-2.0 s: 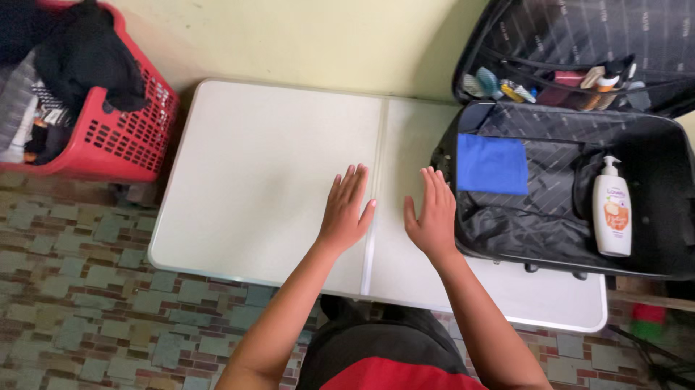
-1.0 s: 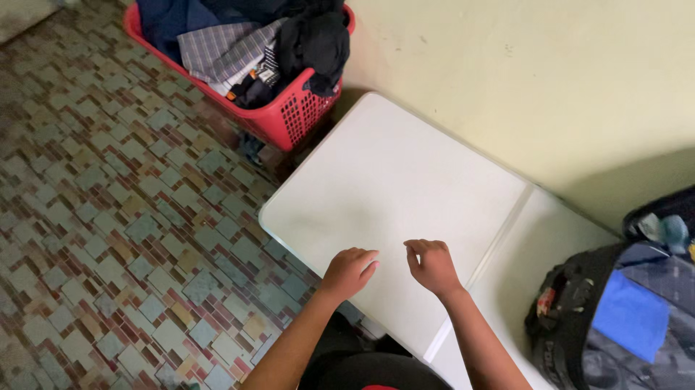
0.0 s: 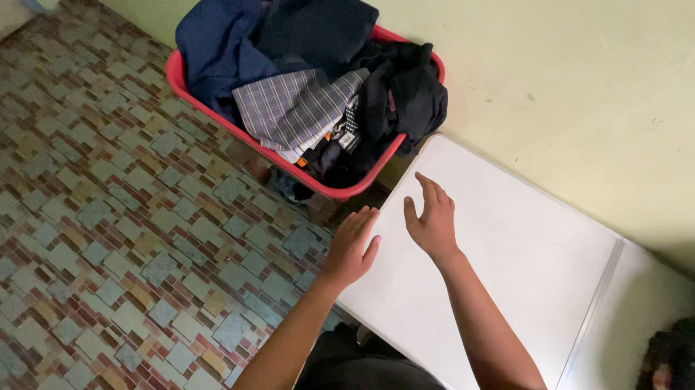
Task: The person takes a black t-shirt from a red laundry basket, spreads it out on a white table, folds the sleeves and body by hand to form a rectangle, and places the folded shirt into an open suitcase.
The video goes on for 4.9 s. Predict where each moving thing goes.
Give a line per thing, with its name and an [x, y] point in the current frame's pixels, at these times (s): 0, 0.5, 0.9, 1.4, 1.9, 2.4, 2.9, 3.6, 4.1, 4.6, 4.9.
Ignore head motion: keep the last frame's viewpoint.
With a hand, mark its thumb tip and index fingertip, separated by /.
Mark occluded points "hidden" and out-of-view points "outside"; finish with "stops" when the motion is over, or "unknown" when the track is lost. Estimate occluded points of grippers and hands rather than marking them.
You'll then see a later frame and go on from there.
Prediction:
black graphic t-shirt: [404, 92] [404, 92] [432, 92] [450, 96] [506, 258] [507, 268] [494, 269] [504, 292] [503, 288] [536, 289] [510, 290]
left hand: [379, 236]/[376, 209] [388, 140]/[380, 118] [406, 101]/[391, 98] [438, 90]/[435, 86] [493, 195]/[486, 192] [485, 252]/[489, 241] [473, 299]/[482, 296] [468, 369]/[481, 361] [485, 337]/[483, 328] [451, 262]/[451, 263] [418, 277]/[419, 273]
right hand: [407, 198]/[418, 172] [406, 133]/[415, 114] [427, 99]/[436, 96] [478, 117]/[480, 123] [555, 261]/[551, 264] [555, 282]/[567, 281] [525, 308]/[541, 300] [553, 280]/[561, 267] [494, 359]/[507, 328] [564, 362]/[562, 344] [511, 386]/[509, 354]

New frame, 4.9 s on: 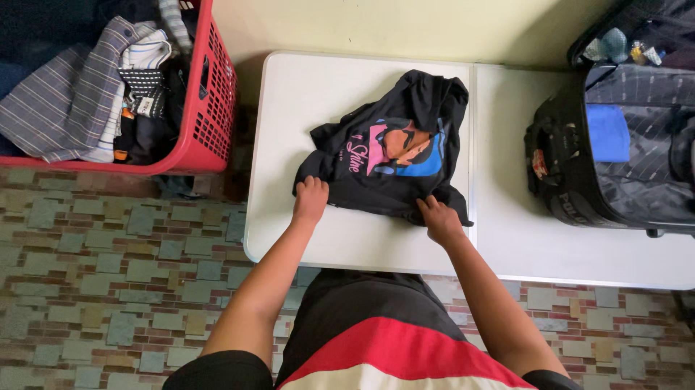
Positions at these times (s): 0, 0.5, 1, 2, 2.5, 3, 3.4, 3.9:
black graphic t-shirt: [393, 149] [388, 159] [385, 168] [377, 167] [368, 165] [363, 163] [359, 162] [369, 159]
left hand: [319, 191]/[318, 188] [322, 229]/[321, 188] [352, 182]/[344, 153] [375, 208]/[365, 175] [366, 201]/[356, 168] [450, 234]/[439, 218] [439, 231]/[437, 227] [452, 226]/[442, 220]
right hand: [433, 220]/[419, 199] [428, 251]/[422, 208] [421, 185]/[435, 159] [425, 184]/[433, 181] [441, 183]/[457, 177] [444, 166]/[451, 173] [439, 128]/[444, 133] [440, 136]/[451, 116]

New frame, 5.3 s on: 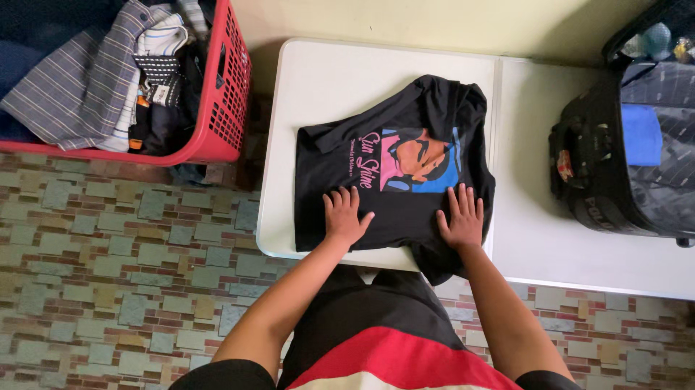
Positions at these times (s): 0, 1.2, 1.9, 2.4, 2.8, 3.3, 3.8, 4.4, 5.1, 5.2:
black graphic t-shirt: [396, 173] [386, 168] [386, 157] [388, 168] [390, 178] [384, 176] stops
left hand: [371, 214]/[351, 187] [373, 144]/[358, 120] [370, 145]/[359, 120] [377, 156]/[366, 126] [380, 177]/[365, 149] [369, 189]/[354, 160] [372, 178]/[355, 146] [379, 231]/[365, 189] [380, 228]/[365, 188] [380, 220]/[366, 186]
right hand: [440, 213]/[451, 188] [439, 102]/[452, 95] [434, 69]/[437, 39] [424, 141]/[438, 121] [422, 154]/[439, 134] [373, 125]/[368, 107] [398, 181]/[412, 159] [415, 194]/[430, 172] [413, 217]/[426, 172] [416, 216]/[426, 171]

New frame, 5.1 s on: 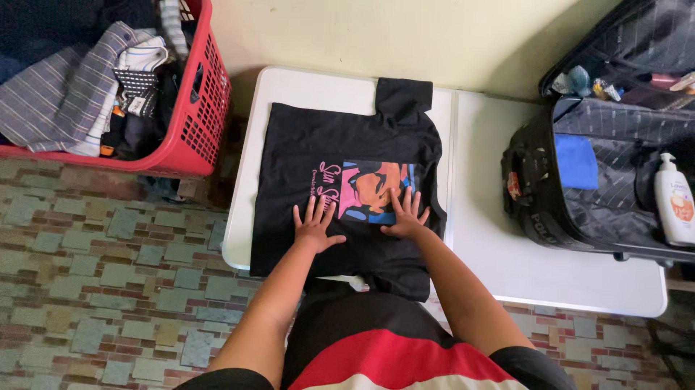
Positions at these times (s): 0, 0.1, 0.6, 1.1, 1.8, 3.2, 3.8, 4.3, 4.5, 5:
black graphic t-shirt: [347, 193] [351, 194] [350, 178] [350, 176] [350, 172] [359, 181] [358, 174] [359, 174] [356, 174] [350, 182]
left hand: [346, 242]/[333, 204] [347, 235]/[334, 202] [369, 246]/[361, 208] [357, 236]/[371, 218] [373, 288]/[373, 267] [378, 281]/[381, 274] [381, 268]/[379, 258] [381, 246]/[374, 240] [376, 244]/[369, 239] [376, 261]/[364, 266]
right hand: [380, 233]/[391, 191] [383, 232]/[391, 190] [384, 213]/[403, 180] [380, 225]/[384, 199] [388, 257]/[393, 243] [422, 275]/[416, 266] [412, 266]/[423, 268] [427, 249]/[423, 234] [420, 244]/[418, 235] [403, 252]/[410, 249]

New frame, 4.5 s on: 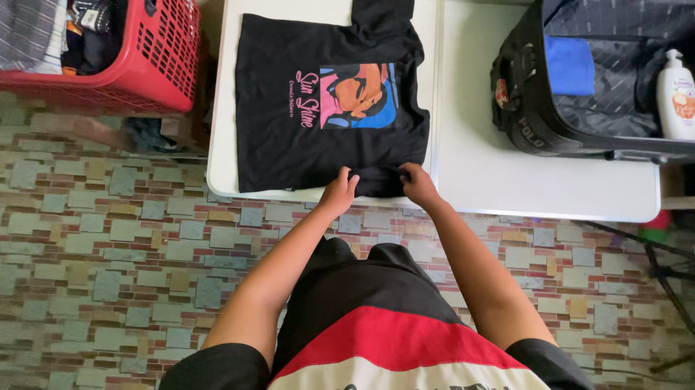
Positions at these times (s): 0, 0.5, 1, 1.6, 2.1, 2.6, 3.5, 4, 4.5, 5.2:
black graphic t-shirt: [333, 103] [326, 111] [336, 114] [337, 123] [338, 115] [336, 119] [329, 103] [333, 118] stops
left hand: [357, 175]/[351, 172] [356, 191]/[345, 198] [429, 185]/[426, 174] [425, 182]/[424, 183] [388, 115]/[380, 114] [332, 107]/[300, 91] [340, 91]/[322, 67] [347, 129]/[333, 101] [363, 214]/[363, 191] [349, 186]/[339, 181]
right hand: [404, 176]/[402, 167] [385, 182]/[394, 181] [425, 89]/[433, 90] [423, 69]/[432, 68] [405, 63]/[406, 44] [399, 63]/[411, 41] [377, 60]/[388, 42] [378, 92]/[392, 71] [371, 182]/[375, 169] [401, 181]/[407, 186]

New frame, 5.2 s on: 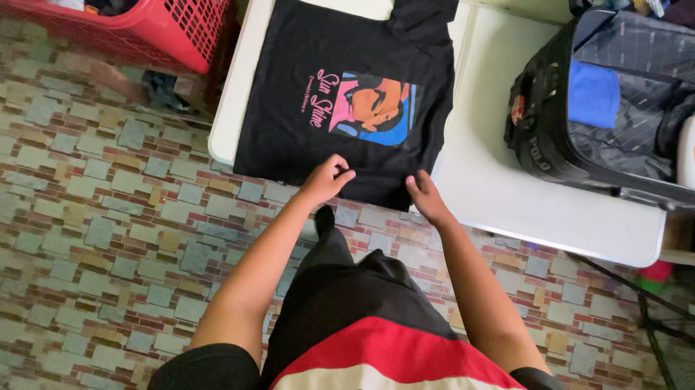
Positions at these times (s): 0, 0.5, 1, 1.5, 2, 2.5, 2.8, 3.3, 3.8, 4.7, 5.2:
black graphic t-shirt: [347, 100] [351, 104] [351, 105] [349, 105] [349, 106] [353, 107] [350, 107] [356, 109] [359, 110] [355, 114] [349, 120]
left hand: [353, 175]/[344, 170] [358, 180]/[356, 170] [357, 184]/[349, 175] [355, 158]/[347, 159] [351, 200]/[340, 197] [345, 209]/[338, 191] [341, 173]/[323, 151] [329, 172]/[319, 143] [342, 132]/[336, 124] [409, 9]/[404, 11] [376, 48]/[380, 64]
right hand: [406, 181]/[411, 186] [414, 162]/[412, 160] [414, 164]/[416, 163] [406, 174]/[423, 157] [408, 185]/[419, 174] [412, 198]/[417, 182] [399, 171]/[408, 152] [401, 171]/[409, 150] [414, 152]/[421, 142] [453, 1]/[453, 8] [439, 62]/[435, 78]

